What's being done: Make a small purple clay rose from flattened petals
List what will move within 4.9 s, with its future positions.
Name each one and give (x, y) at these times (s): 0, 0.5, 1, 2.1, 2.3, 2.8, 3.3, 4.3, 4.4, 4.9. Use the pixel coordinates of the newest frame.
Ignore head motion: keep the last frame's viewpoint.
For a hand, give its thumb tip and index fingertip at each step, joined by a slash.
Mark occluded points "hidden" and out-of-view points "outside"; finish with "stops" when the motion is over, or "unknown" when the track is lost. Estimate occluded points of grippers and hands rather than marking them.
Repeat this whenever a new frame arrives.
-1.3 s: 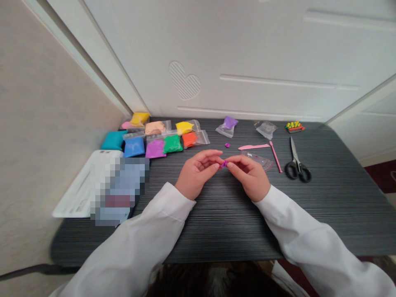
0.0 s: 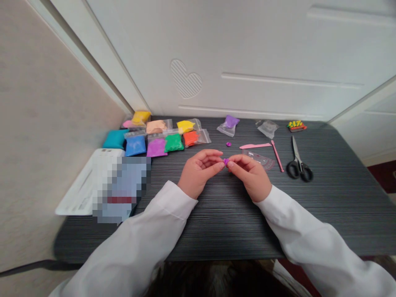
long pink ball-ended sculpting tool: (277, 156) (277, 156) (277, 156) (277, 156) (277, 156) (277, 156) (277, 156) (294, 143) (298, 145) (273, 161)
right hand: (230, 164)/(227, 164) (229, 166)/(227, 164) (228, 166)/(227, 166) (230, 167)/(229, 165) (231, 165)/(229, 165) (232, 165)/(229, 164) (302, 132)/(300, 129) (290, 141)/(286, 132) (286, 145)/(286, 133) (265, 159)/(263, 159)

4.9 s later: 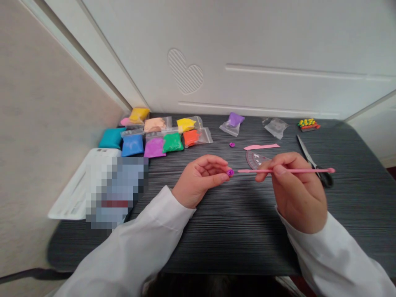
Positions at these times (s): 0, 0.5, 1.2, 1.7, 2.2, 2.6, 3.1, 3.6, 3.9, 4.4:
small purple clay flower: (230, 172) (230, 173) (229, 169) (221, 160) (226, 168) (228, 172) stops
long pink ball-ended sculpting tool: (286, 171) (274, 171) (276, 168) (275, 165) (272, 171) (278, 183) (276, 187) (281, 189) (280, 194) (279, 190)
left hand: (228, 179)/(226, 165) (229, 180)/(227, 165) (226, 175)/(224, 162) (218, 164)/(218, 159) (223, 172)/(221, 165) (228, 178)/(224, 167) (228, 178)/(224, 167) (226, 176)/(223, 165) (226, 175)/(223, 163) (225, 176)/(224, 162)
right hand: (276, 168)/(273, 168) (267, 169)/(267, 170) (269, 165)/(267, 167) (270, 161)/(264, 163) (259, 170)/(261, 170) (259, 178)/(263, 178) (254, 184)/(258, 182) (259, 186)/(255, 181) (256, 191)/(253, 186) (256, 186)/(254, 183)

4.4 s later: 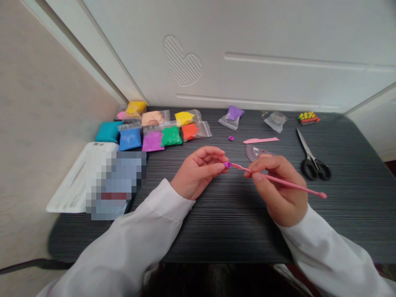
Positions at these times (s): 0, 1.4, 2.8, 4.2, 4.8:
long pink ball-ended sculpting tool: (278, 180) (270, 179) (275, 177) hidden hidden
right hand: (255, 177)/(253, 173) (248, 179)/(245, 173) (253, 175)/(251, 170) unknown

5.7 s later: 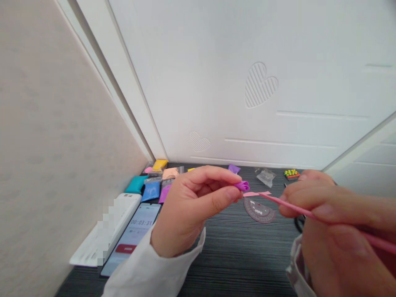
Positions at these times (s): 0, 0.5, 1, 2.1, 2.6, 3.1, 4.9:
small purple clay flower: (243, 186) (246, 189) (245, 188) (247, 191) (249, 193) (252, 200) (253, 202)
long pink ball-ended sculpting tool: (326, 219) (316, 209) hidden (305, 223) (311, 224) (316, 219) hidden
left hand: (240, 193)/(240, 182) (241, 194)/(242, 183) (243, 193)/(244, 184) (246, 198)/(249, 189) (248, 199)/(250, 189) (251, 204)/(253, 197) (252, 206)/(253, 197)

